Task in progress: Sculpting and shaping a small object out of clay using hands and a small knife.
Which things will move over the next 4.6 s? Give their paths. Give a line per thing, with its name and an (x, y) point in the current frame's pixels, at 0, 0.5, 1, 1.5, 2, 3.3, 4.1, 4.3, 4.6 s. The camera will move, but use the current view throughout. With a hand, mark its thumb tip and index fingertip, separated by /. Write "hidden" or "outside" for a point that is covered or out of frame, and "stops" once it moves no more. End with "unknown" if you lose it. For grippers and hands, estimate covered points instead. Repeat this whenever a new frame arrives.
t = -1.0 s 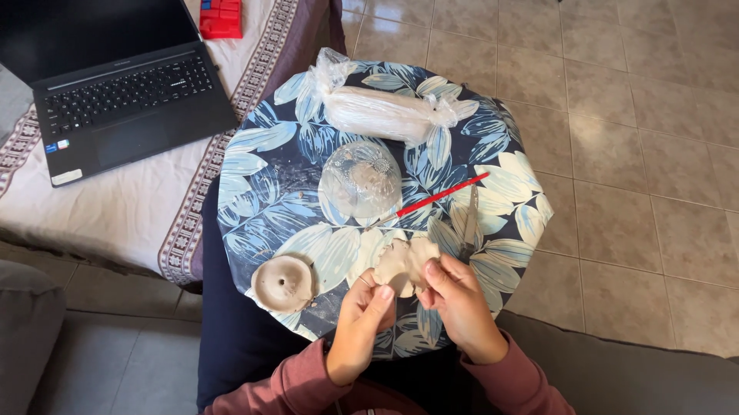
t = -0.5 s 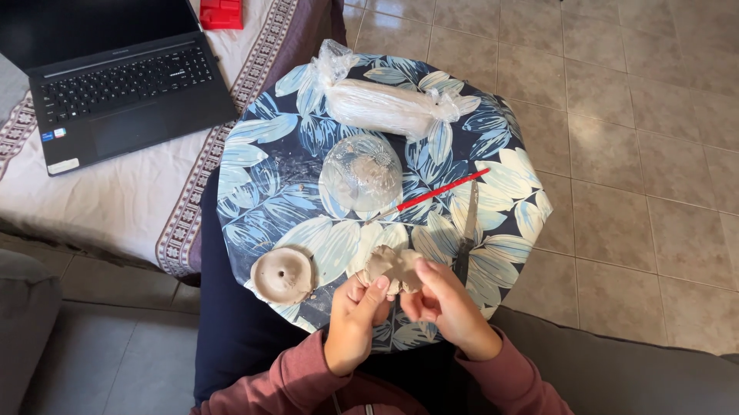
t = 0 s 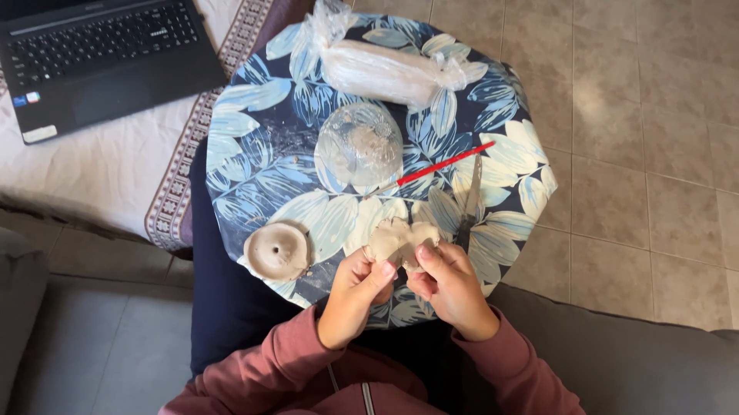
flattened slab of beige clay: (403, 243) (393, 258) (412, 272) (410, 278) (413, 282) (458, 250) (412, 227) stops
small piece of beige clay: hidden hidden hidden hidden hidden (391, 284) (394, 267) (395, 274) (402, 276)
left hand: (387, 267)/(391, 275) (392, 282)/(385, 310) (394, 293)/(402, 306) (402, 287)/(401, 284) (402, 286)/(400, 287) (380, 277)/(391, 272) (386, 274)/(391, 265) (394, 282)/(400, 264) (403, 293)/(403, 276)
right hand: (424, 250)/(417, 266) (430, 243)/(405, 268) (442, 259)/(443, 290) (422, 269)/(410, 260) (432, 266)/(426, 271) (487, 232)/(476, 230) (396, 272)/(400, 245) (400, 277)/(403, 264) (412, 271)/(405, 264)

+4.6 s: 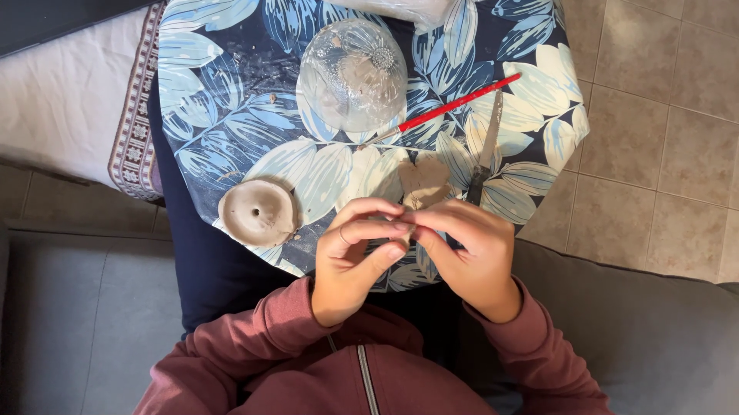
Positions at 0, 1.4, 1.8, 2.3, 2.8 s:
small piece of beige clay: (403, 229) (399, 236) (396, 238) (406, 258) (409, 250)
left hand: (404, 249)/(404, 229) (406, 245)/(400, 229) (393, 233)/(400, 213) (392, 247)/(402, 227) (414, 274)/(406, 231)
right hand: (414, 224)/(406, 216) (408, 237)/(408, 224) (387, 264)/(396, 208) (379, 273)/(386, 224) (400, 246)/(399, 228)

